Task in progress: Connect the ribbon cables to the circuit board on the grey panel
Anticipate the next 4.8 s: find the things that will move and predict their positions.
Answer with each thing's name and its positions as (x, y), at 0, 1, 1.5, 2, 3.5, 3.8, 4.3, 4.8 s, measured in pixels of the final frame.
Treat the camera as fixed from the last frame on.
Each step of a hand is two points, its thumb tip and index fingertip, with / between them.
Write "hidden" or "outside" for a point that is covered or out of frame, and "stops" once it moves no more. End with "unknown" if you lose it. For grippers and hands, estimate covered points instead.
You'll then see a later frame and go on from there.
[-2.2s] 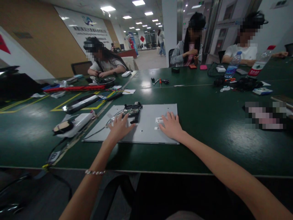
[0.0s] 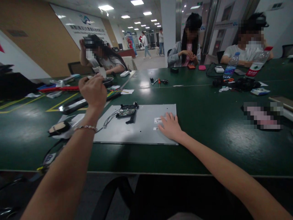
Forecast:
grey metal panel: (136, 125) (136, 125) (136, 125) (136, 125) (145, 126) (147, 126) (157, 128) (169, 132)
long grey tape strip: (100, 72) (124, 101) stops
left hand: (104, 83)/(105, 81) (126, 104)/(126, 102) (120, 109)/(113, 109) unknown
right hand: (159, 125)/(162, 117) (158, 125)/(161, 116) (159, 125)/(162, 117) (159, 126)/(162, 117) (205, 97)/(193, 97) (206, 96)/(194, 97) (204, 96)/(198, 98) (202, 104)/(205, 101)

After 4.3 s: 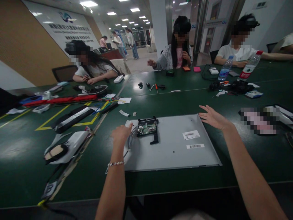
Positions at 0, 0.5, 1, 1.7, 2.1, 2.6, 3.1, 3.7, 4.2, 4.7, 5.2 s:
grey metal panel: (165, 143) (177, 147) (188, 145) (197, 149) stops
circuit board in black frame: (147, 128) (147, 128) (147, 128) (173, 130) (185, 136) (189, 136) (193, 138) stops
small tape piece: (135, 114) (135, 114) (135, 114) (135, 114) (135, 114) (135, 114) (135, 114) (135, 114) (136, 113) (154, 118) (180, 124)
left hand: (132, 124)/(124, 129) (144, 127)/(138, 136) (148, 128)/(143, 133) (167, 135)/(163, 115) (177, 140)/(173, 120) (182, 141)/(176, 122) (185, 145)/(182, 123) (176, 134)/(174, 120) (139, 115)/(135, 113) unknown
right hand: (207, 106)/(200, 106) (205, 112)/(207, 108) (204, 121)/(206, 114) (206, 119)/(207, 112) (207, 119)/(208, 112) (208, 121)/(209, 114) (204, 122)/(202, 116) (197, 127)/(190, 120) (201, 121)/(193, 117) (198, 122)/(192, 118) (194, 130)/(188, 124)

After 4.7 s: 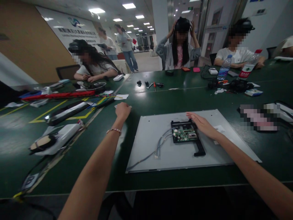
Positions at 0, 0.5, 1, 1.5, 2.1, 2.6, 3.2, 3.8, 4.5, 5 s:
small tape piece: (147, 113) (173, 120) (176, 125) (177, 124) stops
right hand: (192, 117)/(186, 113) (187, 125)/(181, 118) (181, 130)/(177, 129) (182, 127)/(178, 127) (181, 120)/(179, 120) (179, 123)/(176, 123) (181, 120)/(178, 121) (182, 119)/(179, 120) (165, 130)/(161, 128) (165, 131)/(161, 126)

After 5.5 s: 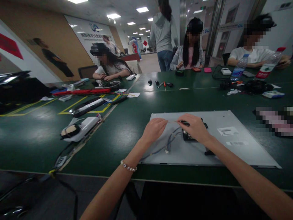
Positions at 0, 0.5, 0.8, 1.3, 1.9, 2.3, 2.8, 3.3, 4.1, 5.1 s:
grey metal panel: (199, 138) (199, 138) (199, 138) (199, 138) (199, 138) (199, 138) (198, 138) (188, 136) (155, 131) (148, 130)
circuit board in black frame: (195, 131) (195, 131) (195, 131) (195, 131) (195, 131) (195, 131) (195, 131) (195, 131) (150, 126) (142, 116)
long grey tape strip: (172, 122) (172, 124) (169, 133) (171, 135) (172, 135) (173, 136) (126, 127) stops
left hand: (166, 125)/(169, 122) (164, 123)/(168, 121) (169, 128)/(171, 129) (171, 136)/(173, 133) (174, 140)/(174, 133) (176, 139)/(175, 125) (165, 122)/(165, 113) (159, 117)/(158, 111) (166, 123)/(165, 118) (148, 119)/(145, 113)
right hand: (179, 123)/(177, 124) (181, 127)/(177, 129) (177, 139)/(175, 143) (179, 140)/(176, 144) (179, 142)/(179, 146) (203, 117)/(198, 117) (232, 136)/(224, 125) (217, 134)/(211, 124) (180, 130)/(179, 121) (172, 128)/(172, 120)

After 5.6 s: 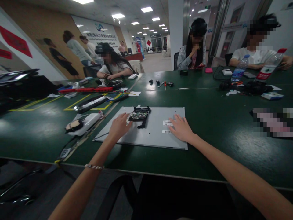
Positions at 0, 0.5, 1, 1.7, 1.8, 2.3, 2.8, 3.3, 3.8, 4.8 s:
grey metal panel: (146, 128) (146, 128) (146, 128) (146, 128) (146, 128) (149, 129) (151, 131) (164, 135) (176, 136) (186, 136)
long grey tape strip: (123, 116) (123, 114) (138, 102) stops
left hand: (132, 121)/(131, 115) (121, 110)/(121, 111) (138, 105)/(137, 105) (148, 113)/(142, 109) (148, 114)/(141, 107) (126, 110)/(118, 110) (115, 112)/(117, 113) (122, 115)/(122, 115) (131, 115)/(132, 115) (137, 117)/(138, 116)
right hand: (169, 126)/(170, 119) (169, 126)/(170, 119) (169, 126)/(170, 119) (169, 126)/(170, 119) (170, 127)/(170, 119) (174, 130)/(174, 121) (189, 111)/(188, 106) (199, 108)/(199, 105) (209, 105)/(212, 103) (211, 109)/(217, 104)

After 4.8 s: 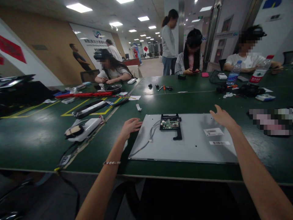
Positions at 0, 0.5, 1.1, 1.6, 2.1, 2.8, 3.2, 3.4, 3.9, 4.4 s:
circuit board in black frame: (170, 123) (170, 123) (170, 123) (170, 123) (175, 123) (184, 128) stops
left hand: (140, 120)/(140, 120) (141, 120)/(141, 121) (140, 118)/(140, 117) (168, 121)/(165, 109) (168, 131)/(169, 112) (177, 139)/(178, 117) (174, 138)/(176, 115) (174, 138)/(175, 115) (175, 139)/(177, 116) (176, 139)/(177, 117)
right hand: (211, 111)/(216, 106) (210, 115)/(213, 110) (209, 117)/(212, 112) (202, 118)/(204, 113) stops

